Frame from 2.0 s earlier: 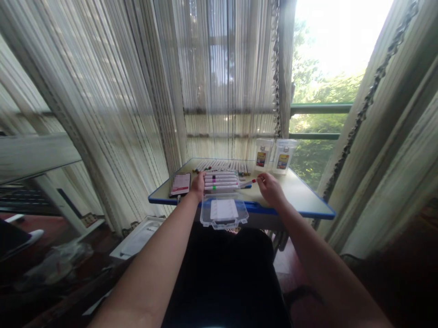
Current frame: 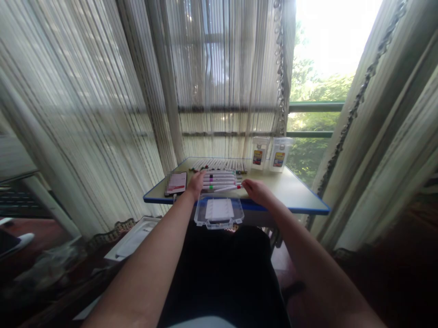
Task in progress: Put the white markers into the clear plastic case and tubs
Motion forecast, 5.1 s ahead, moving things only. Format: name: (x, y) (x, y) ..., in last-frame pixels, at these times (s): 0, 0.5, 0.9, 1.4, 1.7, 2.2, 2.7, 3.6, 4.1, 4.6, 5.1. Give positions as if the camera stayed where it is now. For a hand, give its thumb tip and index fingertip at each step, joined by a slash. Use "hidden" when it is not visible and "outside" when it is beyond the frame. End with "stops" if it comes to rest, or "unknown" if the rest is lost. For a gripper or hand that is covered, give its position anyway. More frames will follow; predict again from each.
white marker with red band: (230, 188) (236, 177) (231, 185) (241, 177) (267, 177) (240, 179) (243, 185) (240, 187) (241, 189) (239, 190) (235, 190)
right hand: (242, 184)/(242, 189) (248, 181)/(246, 187) (242, 187)/(244, 191) (252, 172)/(253, 175) (269, 166)/(268, 166) (242, 183)/(241, 180) (247, 190)/(241, 181) (244, 191)/(235, 188) stops

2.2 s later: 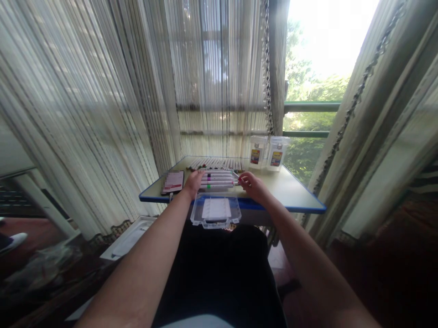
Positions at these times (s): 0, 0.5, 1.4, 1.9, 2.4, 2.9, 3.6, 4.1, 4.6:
white marker with red band: (237, 178) (241, 184) (237, 186) (238, 188) (236, 189) (232, 189) stops
right hand: (240, 182)/(238, 179) (244, 189)/(238, 180) (241, 190)/(232, 187) (243, 190)/(234, 189) (240, 191)/(230, 189) (240, 191)/(233, 190) (240, 191)/(231, 190) (238, 190)/(228, 189) (236, 191)/(230, 189)

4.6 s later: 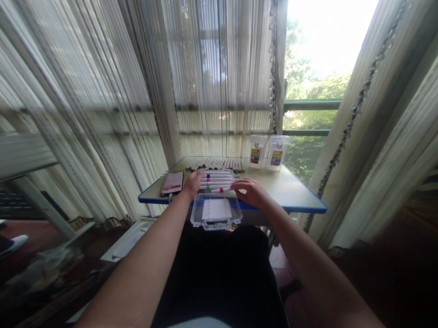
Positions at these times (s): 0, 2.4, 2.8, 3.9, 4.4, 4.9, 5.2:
white marker with red band: (229, 190) (225, 190) (224, 189) (221, 191) (221, 190) (219, 192) (218, 192)

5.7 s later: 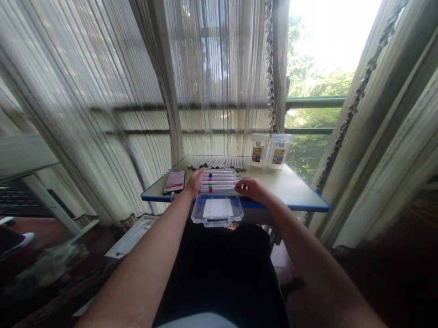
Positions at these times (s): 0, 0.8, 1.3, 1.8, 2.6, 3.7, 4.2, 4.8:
right hand: (236, 190)/(235, 190) (237, 191)/(234, 190) (236, 191)/(235, 190) (235, 190)/(234, 190) (232, 189)/(235, 185) (237, 185)/(241, 170) stops

